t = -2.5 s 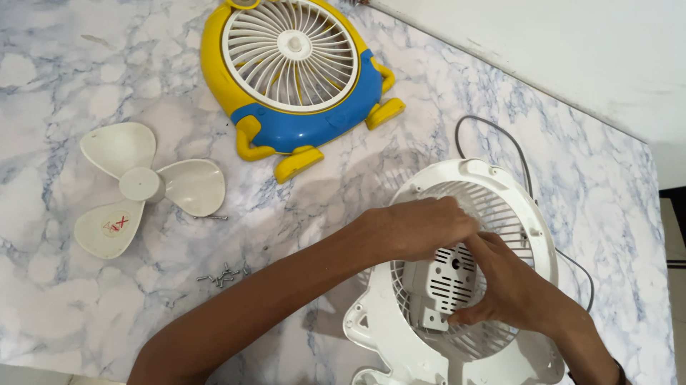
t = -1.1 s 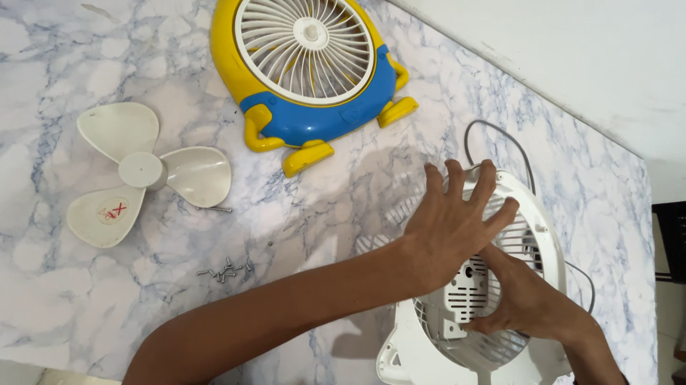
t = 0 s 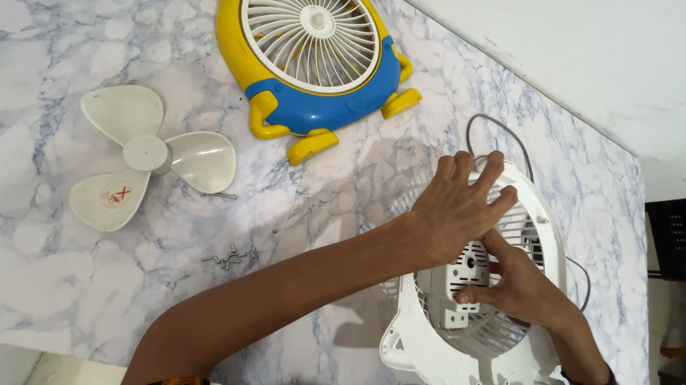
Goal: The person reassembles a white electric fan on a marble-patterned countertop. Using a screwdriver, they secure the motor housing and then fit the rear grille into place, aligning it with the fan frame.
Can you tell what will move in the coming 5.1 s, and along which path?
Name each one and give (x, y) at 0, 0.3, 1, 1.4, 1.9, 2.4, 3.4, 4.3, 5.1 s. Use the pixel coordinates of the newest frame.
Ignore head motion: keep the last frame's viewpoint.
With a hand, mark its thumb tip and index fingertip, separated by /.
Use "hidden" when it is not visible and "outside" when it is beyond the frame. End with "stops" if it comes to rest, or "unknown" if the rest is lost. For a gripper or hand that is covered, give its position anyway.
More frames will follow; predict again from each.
white fan housing with rear grille: (474, 278) (475, 283) (482, 287) (483, 290) (480, 292) (485, 288) (494, 270) stops
white slotted motor cover: (463, 278) (464, 283) (470, 287) (467, 287) (468, 286) (471, 285) (466, 288) (471, 281) (482, 269)
left hand: (455, 224)/(506, 186) (448, 244)/(493, 192) (459, 223)/(475, 197) (458, 225)/(482, 200) (442, 256)/(481, 204) (449, 252)/(481, 205) (483, 223)/(520, 201) (463, 229)/(484, 224) (482, 244)/(484, 219)
right hand: (455, 297)/(463, 223) (454, 301)/(460, 232) (451, 313)/(470, 231) (446, 315)/(473, 238) (452, 326)/(460, 240) (456, 321)/(461, 238) (456, 337)/(462, 232) (457, 334)/(460, 233) (480, 332)/(473, 222)

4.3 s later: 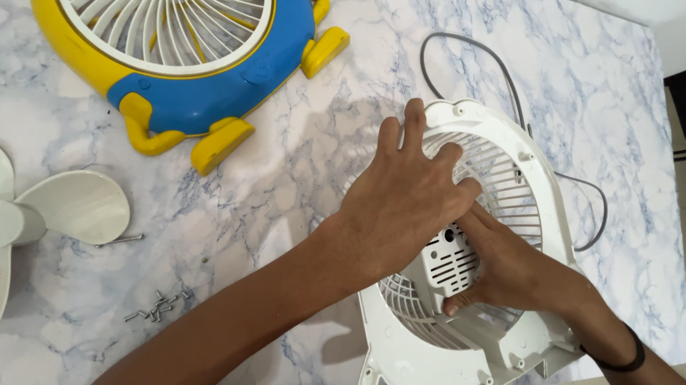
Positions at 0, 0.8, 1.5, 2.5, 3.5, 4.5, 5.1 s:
white fan housing with rear grille: (463, 250) (463, 244) (454, 251) (459, 255) (457, 256) (456, 257) (454, 223)
white slotted motor cover: (447, 257) (455, 243) (479, 226) (444, 251) (442, 252) (443, 253) (428, 248)
left hand: (422, 202)/(446, 189) (447, 217)/(444, 184) (483, 231)/(452, 180) (438, 199)/(450, 178) (437, 181)/(456, 156) (440, 183)/(471, 145) (421, 150)/(463, 88)
right hand: (444, 314)/(431, 195) (465, 314)/(439, 184) (522, 259)/(471, 187) (439, 322)/(434, 193) (432, 318)/(437, 199) (431, 314)/(438, 200) (424, 300)/(420, 203)

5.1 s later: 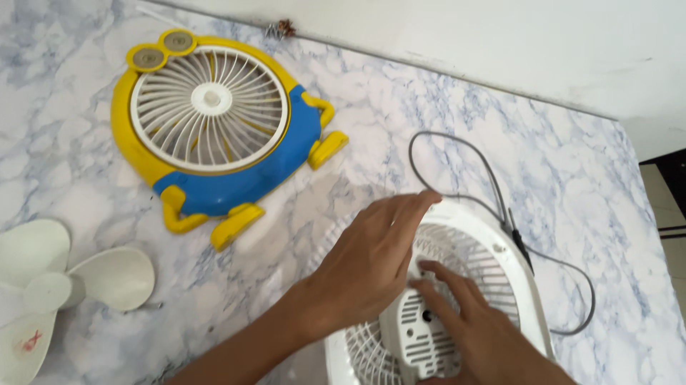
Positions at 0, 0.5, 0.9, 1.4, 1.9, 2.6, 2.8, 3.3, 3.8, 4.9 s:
white fan housing with rear grille: (434, 310) (450, 271) (447, 267) (468, 263) (476, 258) (471, 253) (469, 252) (469, 249) (463, 267) (437, 328)
white slotted motor cover: (420, 329) (417, 313) (419, 319) (420, 315) (417, 308) (417, 310) (415, 310) (418, 313) (420, 321) (435, 323)
left hand: (404, 242)/(433, 193) (400, 257)/(426, 196) (408, 252)/(431, 197) (411, 258)/(438, 206) (414, 261)/(440, 211) (417, 261)/(441, 217) (417, 262)/(439, 216) (417, 266)/(440, 216) (423, 264)/(439, 227) (419, 361)/(470, 323)
right hand: (427, 382)/(417, 280) (427, 334)/(412, 291) (427, 350)/(407, 299) (431, 337)/(410, 296) (428, 330)/(411, 301) (423, 329)/(407, 303) (423, 332)/(405, 305) (422, 340)/(410, 312) (431, 348)/(407, 292) (573, 266)/(576, 247)

